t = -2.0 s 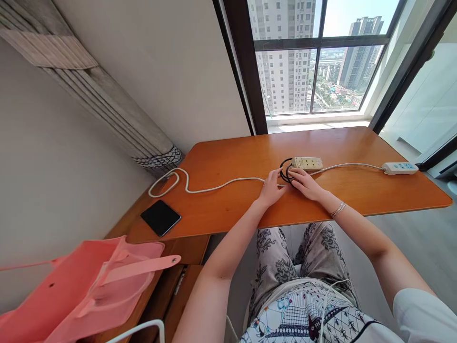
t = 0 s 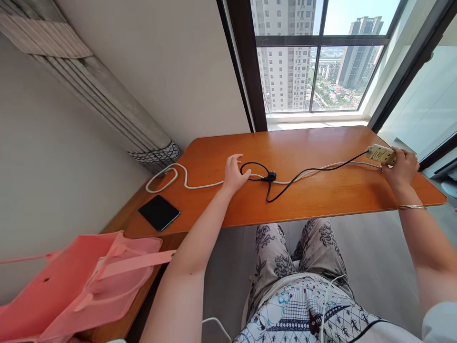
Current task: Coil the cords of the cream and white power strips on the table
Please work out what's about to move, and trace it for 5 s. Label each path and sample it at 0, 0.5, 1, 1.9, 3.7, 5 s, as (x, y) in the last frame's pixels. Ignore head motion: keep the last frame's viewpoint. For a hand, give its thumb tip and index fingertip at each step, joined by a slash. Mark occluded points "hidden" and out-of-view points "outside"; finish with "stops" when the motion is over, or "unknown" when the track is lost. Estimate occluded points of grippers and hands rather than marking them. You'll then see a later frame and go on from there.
cream power strip with black cord: (382, 154) (399, 160) (397, 167) (419, 173) (319, 177) (301, 185)
white power strip with white cord: (399, 166) (399, 166) (396, 166) (392, 165) hidden (300, 171)
left hand: (249, 170)/(244, 159) (209, 143)/(214, 156) (208, 169)/(203, 170) (219, 176)/(222, 164) (301, 167)/(293, 150) (282, 176)/(277, 178)
right hand: (382, 163)/(391, 148) (395, 167)/(405, 156) (404, 171)/(403, 160) (389, 163)/(389, 156) (286, 63)/(284, 74) (350, 103)/(358, 105)

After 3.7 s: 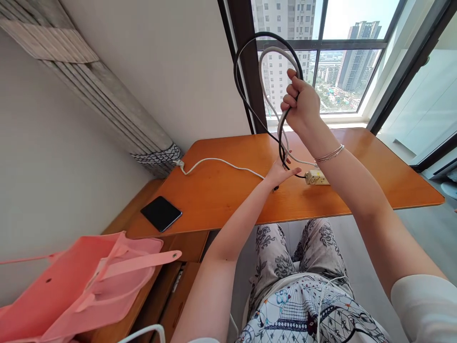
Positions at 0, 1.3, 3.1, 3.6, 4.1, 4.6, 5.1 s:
cream power strip with black cord: (318, 177) (301, 185) (305, 187) (300, 180) (295, 173) (291, 168) (291, 168)
white power strip with white cord: hidden (297, 171) (334, 198) hidden hidden hidden hidden
left hand: (301, 168)/(293, 151) (282, 176)/(277, 178) (289, 146)/(294, 150) unknown
right hand: (286, 67)/(284, 77) (349, 105)/(356, 107) unknown

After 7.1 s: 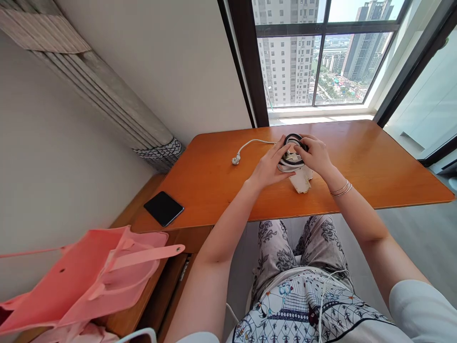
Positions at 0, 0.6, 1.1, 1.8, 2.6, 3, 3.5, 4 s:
cream power strip with black cord: (299, 181) (289, 188) (285, 188) (289, 186) (291, 186) (292, 194) (308, 191) (300, 184)
white power strip with white cord: (308, 173) (307, 176) (310, 179) (309, 180) (312, 180) (311, 189) (324, 178) (323, 183)
left hand: (294, 174)/(292, 141) (291, 167)/(292, 146) (289, 165)/(286, 137) (293, 158)/(297, 135) (298, 140)/(305, 132) (294, 142)/(300, 135) (264, 158)/(260, 145) (253, 137)/(257, 145)
right hand: (293, 144)/(296, 150) (294, 150)/(299, 156) (291, 151)/(295, 157) (302, 137)/(300, 136) (302, 144)/(302, 141) (312, 138)/(305, 134) (328, 132)/(319, 132) (312, 132)/(314, 136)

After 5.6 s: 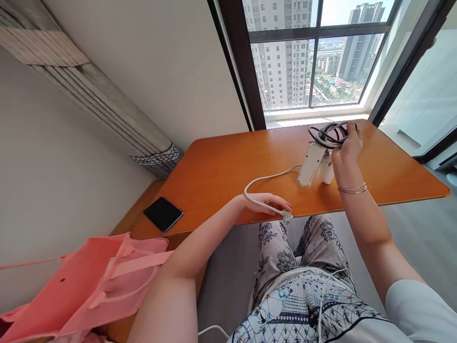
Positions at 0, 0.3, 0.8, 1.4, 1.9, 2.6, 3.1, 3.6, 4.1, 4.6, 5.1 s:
cream power strip with black cord: (311, 165) (314, 169) (295, 185) (290, 185) (290, 188) (290, 188) (294, 178) (292, 180) (280, 187) (277, 188) (272, 191)
white power strip with white cord: (326, 169) (332, 170) (317, 180) (312, 181) (313, 182) (314, 185) (318, 182) (316, 180) (302, 193) (299, 194) (293, 198)
left hand: (277, 220)/(289, 214) (267, 192)/(261, 196) (284, 137)/(289, 135) (261, 103)/(261, 103) (268, 121)/(264, 127) (281, 144)/(283, 156) (259, 151)/(253, 161) unknown
right hand: (353, 119)/(343, 124) (342, 120)/(338, 126) (303, 131)/(310, 140) (304, 132)/(302, 139) (298, 142)/(301, 140) (296, 150)/(299, 135) (306, 144)/(314, 130) (314, 136)/(309, 133) (298, 145)/(287, 140) (295, 151)/(292, 147) (291, 152)/(290, 146)

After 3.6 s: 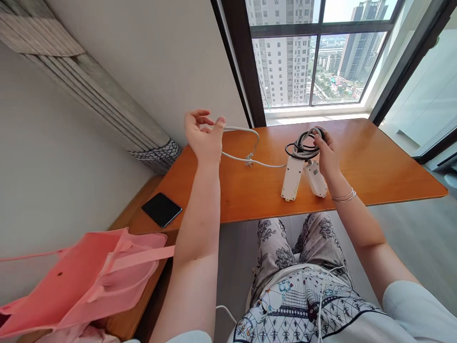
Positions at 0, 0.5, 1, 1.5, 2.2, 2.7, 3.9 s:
cream power strip with black cord: (292, 178) (280, 184) (278, 185) (273, 188) (267, 192) hidden hidden
white power strip with white cord: (316, 178) (302, 191) (299, 191) (293, 196) (286, 193) (284, 196) (279, 199)
right hand: (315, 134)/(310, 131) (299, 143)/(288, 138) (296, 148)/(292, 145) (292, 150)/(291, 143) (288, 150)/(283, 135) (290, 152)/(283, 149) (290, 163)/(287, 163)

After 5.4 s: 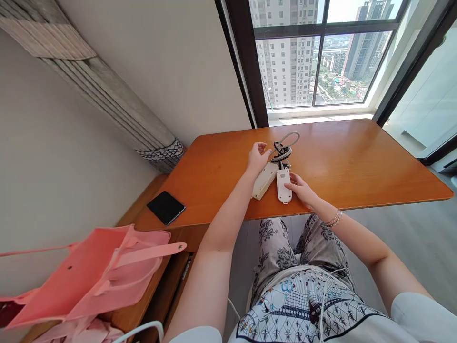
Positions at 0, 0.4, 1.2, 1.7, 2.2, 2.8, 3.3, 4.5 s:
cream power strip with black cord: (264, 180) (264, 177) (257, 174) (255, 170) (217, 164) (191, 164) (187, 170) (187, 170)
white power strip with white cord: (283, 186) (276, 187) (269, 180) (263, 176) (228, 169) (203, 168) stops
left hand: (270, 150)/(266, 147) (281, 192)/(260, 170) (275, 189)/(258, 172) (265, 189)/(252, 167) (234, 177)/(215, 164) (212, 174)/(195, 164) (288, 174)/(287, 163) (282, 173)/(284, 173)
right hand: (283, 184)/(284, 173) (278, 187)/(274, 177) (291, 195)/(289, 183) (293, 197)/(291, 187) (293, 199)/(289, 191) (291, 202)/(287, 197) (293, 199)/(289, 193) (289, 204)/(286, 199)

